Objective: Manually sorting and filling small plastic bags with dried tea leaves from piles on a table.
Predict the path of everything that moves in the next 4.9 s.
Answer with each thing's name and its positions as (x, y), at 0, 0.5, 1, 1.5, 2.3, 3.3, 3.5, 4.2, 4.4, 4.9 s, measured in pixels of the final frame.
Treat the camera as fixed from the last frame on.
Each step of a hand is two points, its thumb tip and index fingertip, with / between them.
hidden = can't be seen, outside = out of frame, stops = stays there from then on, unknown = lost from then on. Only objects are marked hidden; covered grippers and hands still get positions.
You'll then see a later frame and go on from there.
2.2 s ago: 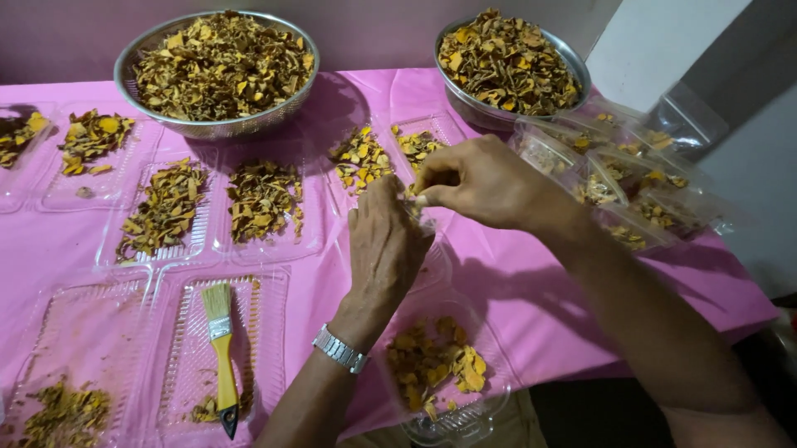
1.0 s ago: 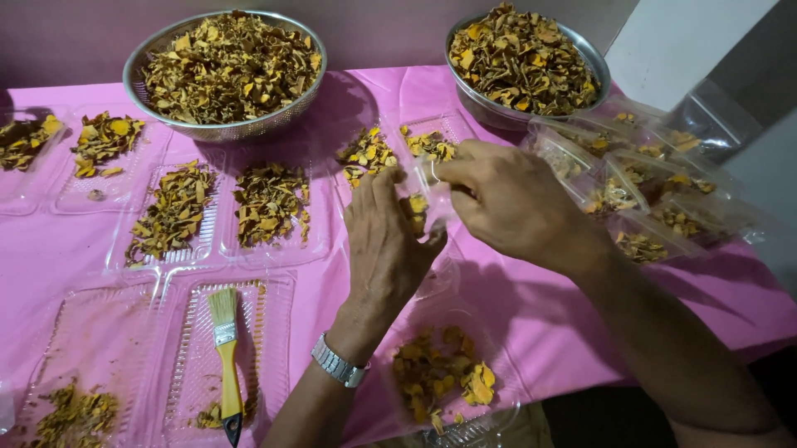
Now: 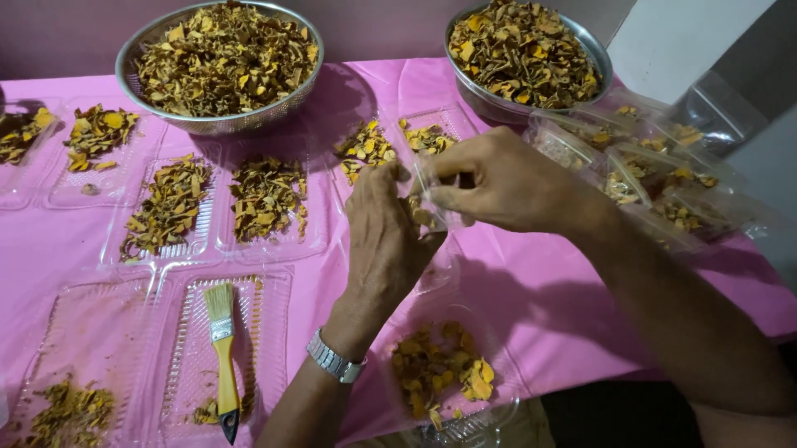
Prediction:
small clear zip bag: (426, 202) (408, 188) (410, 194) (414, 194) (422, 201) (411, 192) (407, 188) (412, 193) (414, 193) (419, 197)
pinch of dried yellow leaves: (477, 377) (477, 377) (463, 369) (450, 361) (443, 159) (411, 205) hidden hidden hidden hidden
pinch of dried yellow leaves: hidden hidden hidden hidden hidden (423, 354) (423, 354) (425, 347) (431, 344) (476, 260)
left hand: (434, 229)/(404, 178) (423, 211)/(392, 181) (428, 207)/(398, 181) (435, 206)/(400, 188) (443, 216)/(407, 191) (424, 209)/(395, 188) (422, 205)/(392, 186) (421, 213)/(396, 188) (429, 212)/(398, 187) (426, 220)/(401, 188)
right hand: (439, 193)/(419, 188) (491, 405)/(443, 335) (474, 364)/(470, 366) (448, 356)/(443, 347) (433, 158)/(436, 138) (474, 241)/(471, 244) (452, 392)/(433, 342) (436, 352)/(430, 342) (441, 348)/(434, 342) (495, 279)/(477, 254)

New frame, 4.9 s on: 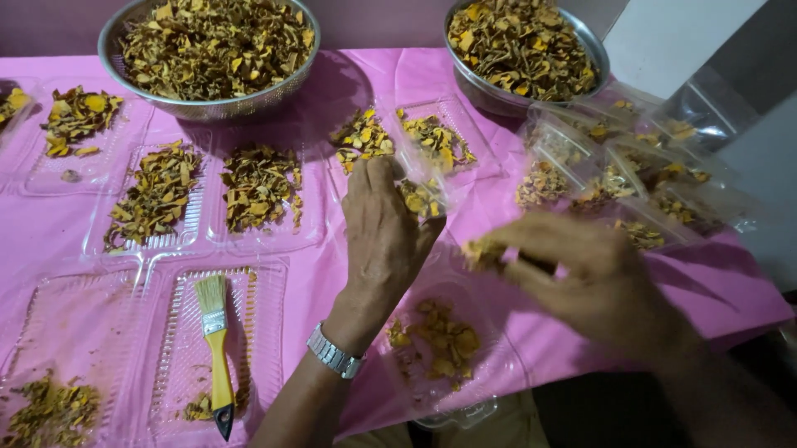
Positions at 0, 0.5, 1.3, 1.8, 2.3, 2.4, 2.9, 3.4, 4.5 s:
small clear zip bag: (420, 190) (425, 192) (430, 200) (415, 190) (406, 187) stops
pinch of dried yellow leaves: (483, 254) (460, 219) (432, 176) (416, 189) (405, 198) hidden hidden hidden hidden
left hand: (426, 214)/(402, 180) (424, 216)/(403, 183) (428, 212)/(413, 195) (424, 210)/(399, 193) (441, 198)/(403, 172) (454, 207)/(398, 175) (452, 209)/(405, 181) (430, 203)/(396, 165) (430, 200)/(398, 180)
right hand: (499, 274)/(481, 248) (481, 158)/(473, 145) (458, 189)/(447, 189) (431, 176)/(417, 166) (438, 212)/(416, 189) (436, 225)/(416, 204) (435, 225)/(406, 185) (399, 248)/(422, 223) (427, 248)/(407, 218)

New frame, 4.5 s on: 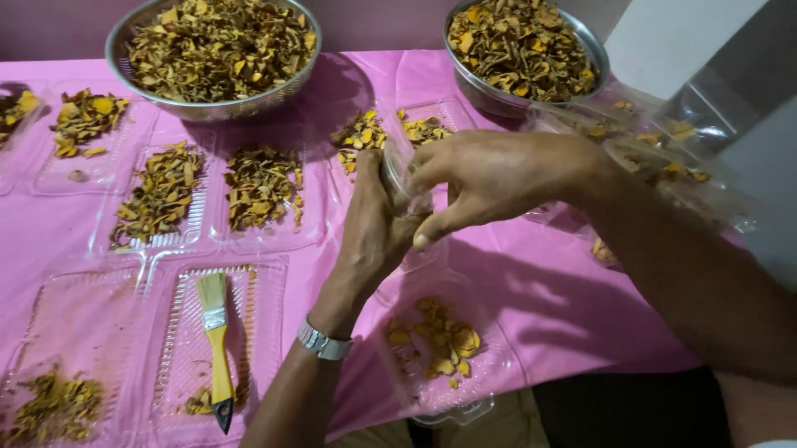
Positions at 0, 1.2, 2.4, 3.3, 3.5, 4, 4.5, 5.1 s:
small clear zip bag: (402, 183) (399, 174) (419, 186) (418, 190) (418, 192) (396, 173) (399, 177) (400, 179)
pinch of dried yellow leaves: (463, 339) (455, 340) (435, 165) (416, 195) (411, 201) hidden hidden hidden
pinch of dried yellow leaves: hidden hidden (435, 352) (435, 352) (435, 352) (435, 352) (433, 344) (438, 263)
left hand: (427, 198)/(395, 179) (415, 202)/(386, 168) (428, 204)/(403, 180) (429, 211)/(401, 179) (429, 208)/(407, 179) (422, 186)/(386, 163) (421, 187)/(390, 171) (422, 188)/(393, 167)
right hand: (423, 245)/(405, 216) (468, 352)/(456, 332) (438, 175)/(425, 171) (424, 177)/(411, 174) (427, 168)/(408, 156) (464, 350)/(442, 292) (455, 359)/(445, 362) (441, 358)/(443, 355)

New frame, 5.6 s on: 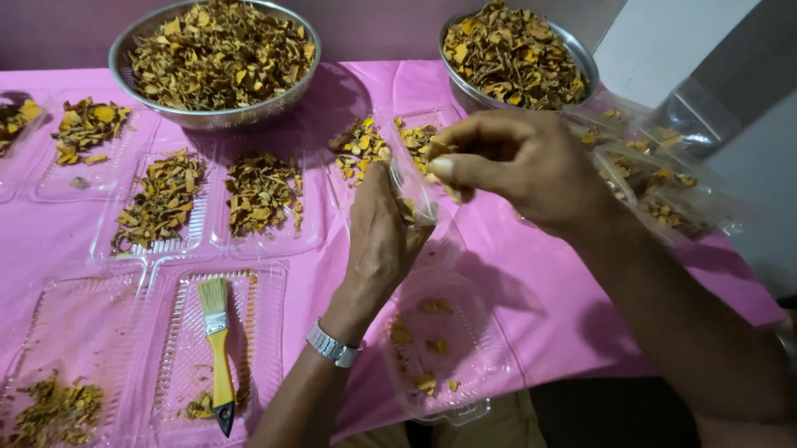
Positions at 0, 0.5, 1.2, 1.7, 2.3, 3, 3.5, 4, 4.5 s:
small clear zip bag: (412, 194) (415, 198) (416, 203) (416, 203) (424, 206) (390, 177) (402, 186) stops
pinch of dried yellow leaves: (441, 162) (432, 168) (428, 169) (431, 165) (422, 211) hidden hidden hidden hidden
pinch of dried yellow leaves: (413, 358) (413, 358) (413, 358) (413, 358) (413, 358) (413, 358) (414, 352) (420, 373) (427, 382)
left hand: (418, 207)/(402, 194) (421, 207)/(401, 195) (425, 216)/(398, 194) (420, 213)/(399, 195) (444, 216)/(411, 192) (412, 187)/(381, 171) (417, 200)/(393, 180) (407, 205)/(390, 192) (409, 201)/(392, 189)
right hand: (442, 172)/(431, 153) (420, 172)/(415, 158) (421, 184)/(410, 164) (424, 190)/(415, 168) (414, 181)/(403, 164) (454, 363)/(451, 318) (424, 358)/(436, 344) (418, 375)/(428, 365) (418, 397)/(425, 372)

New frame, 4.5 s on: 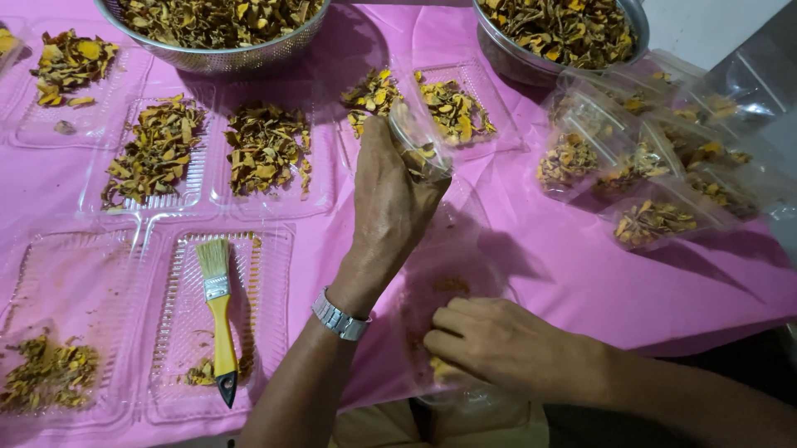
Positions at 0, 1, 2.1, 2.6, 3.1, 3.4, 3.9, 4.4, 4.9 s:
small clear zip bag: (421, 147) (437, 167) (429, 161) (417, 148) (422, 152) (424, 151) (424, 153) (437, 165) (432, 165)
pinch of dried yellow leaves: (441, 365) (454, 113) (430, 160) hidden hidden hidden hidden hidden hidden
pinch of dried yellow leaves: (451, 286) (451, 286) (451, 286) (451, 286) (462, 265) (469, 251) (482, 226) (447, 137) (436, 159)
left hand: (427, 166)/(408, 151) (444, 181)/(423, 161) (457, 179)/(415, 164) (440, 163)/(408, 147) (447, 167)/(409, 150) (447, 166)/(409, 145) (448, 167)/(410, 147) (447, 182)/(425, 163) (438, 170)/(416, 167)
right hand: (427, 377)/(434, 350) (455, 134)/(452, 121) (462, 123)/(450, 103) (472, 293)/(459, 292) (477, 290)/(485, 300) (468, 285)/(479, 289) (482, 238)/(473, 228) (455, 148)/(440, 138) (463, 144)/(467, 140)

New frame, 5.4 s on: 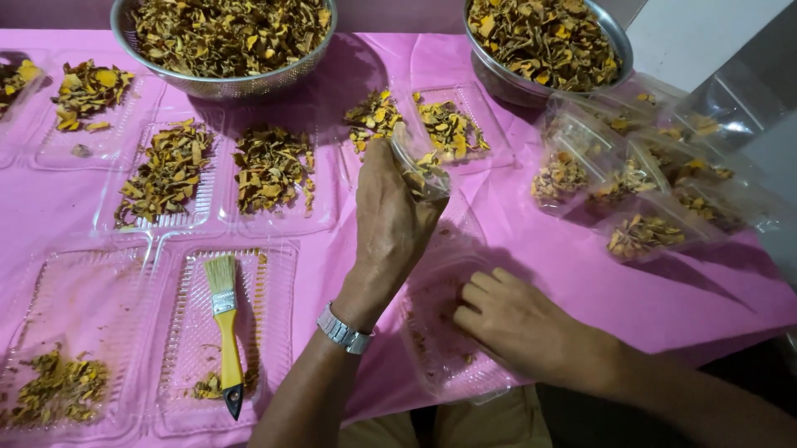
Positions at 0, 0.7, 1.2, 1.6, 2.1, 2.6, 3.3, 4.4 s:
small clear zip bag: (422, 169) (423, 170) (437, 181) (440, 186) (440, 188) (426, 176) (404, 170) (425, 195)
pinch of dried yellow leaves: (455, 324) (456, 323) (472, 173) (439, 160) hidden hidden hidden hidden
left hand: (425, 183)/(410, 175) (433, 179)/(406, 160) (440, 194)/(422, 182) (449, 187)/(429, 179) (447, 194)/(425, 183) (450, 193)/(418, 172) (423, 192)/(390, 168) (417, 143)/(410, 150)
right hand: (467, 330)/(465, 328) (464, 340)/(474, 321) (482, 191)/(476, 178) (459, 166)/(425, 151) (461, 185)/(446, 174) (442, 205)/(422, 195) (419, 200)/(416, 193) (451, 186)/(450, 172)

